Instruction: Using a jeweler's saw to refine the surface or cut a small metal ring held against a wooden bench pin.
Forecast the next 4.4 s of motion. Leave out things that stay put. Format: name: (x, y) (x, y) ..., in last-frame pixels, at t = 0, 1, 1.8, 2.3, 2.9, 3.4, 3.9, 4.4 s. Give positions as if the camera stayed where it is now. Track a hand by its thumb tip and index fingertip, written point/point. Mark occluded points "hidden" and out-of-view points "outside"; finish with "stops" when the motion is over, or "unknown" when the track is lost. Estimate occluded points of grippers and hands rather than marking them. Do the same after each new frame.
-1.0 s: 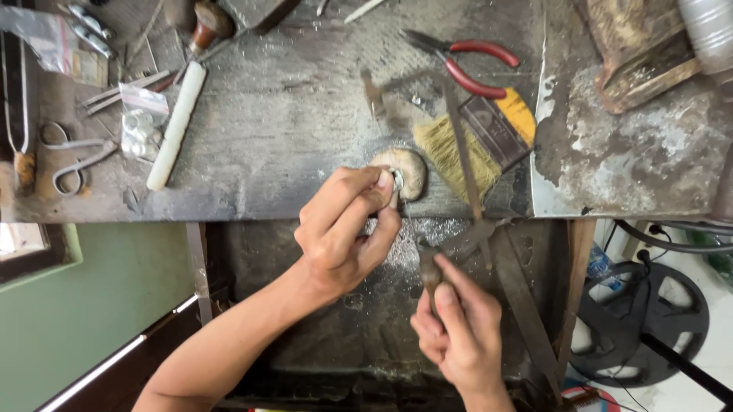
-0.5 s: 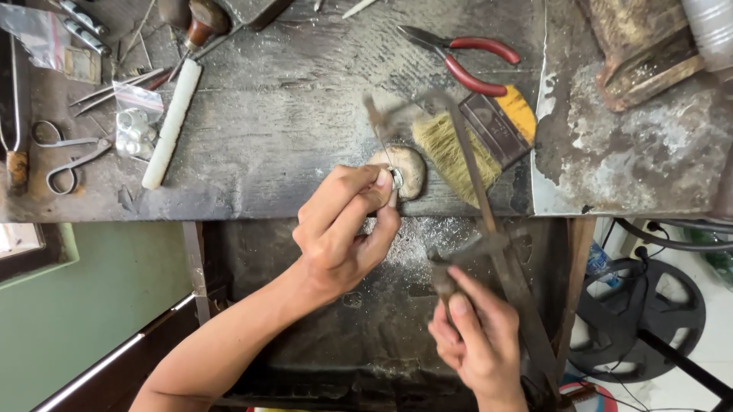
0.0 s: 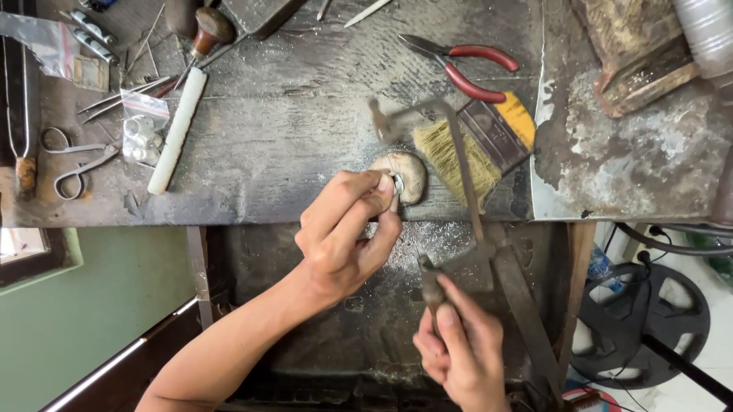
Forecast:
jeweler's saw with wooden handle: (471, 200) (470, 207) (472, 180) (479, 200) (473, 208) (461, 196) (471, 187) (475, 211)
right hand: (442, 315)/(429, 270) (436, 325)/(429, 284) (446, 294)/(440, 250) (452, 318)/(446, 275) (436, 324)/(431, 280) (424, 312)/(408, 269) (435, 301)/(430, 259) (446, 326)/(441, 284)

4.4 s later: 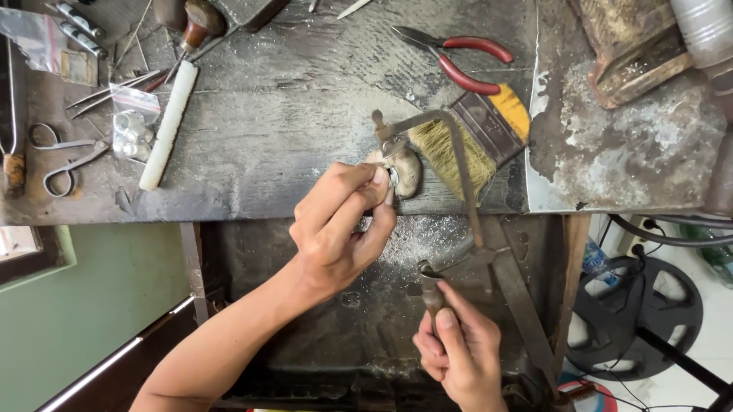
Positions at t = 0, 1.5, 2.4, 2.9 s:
jeweler's saw with wooden handle: (471, 206) (458, 201) (460, 203) (460, 174)
right hand: (442, 320)/(437, 278) (422, 318)/(417, 276) (425, 315)/(408, 282) (428, 296)/(422, 255)

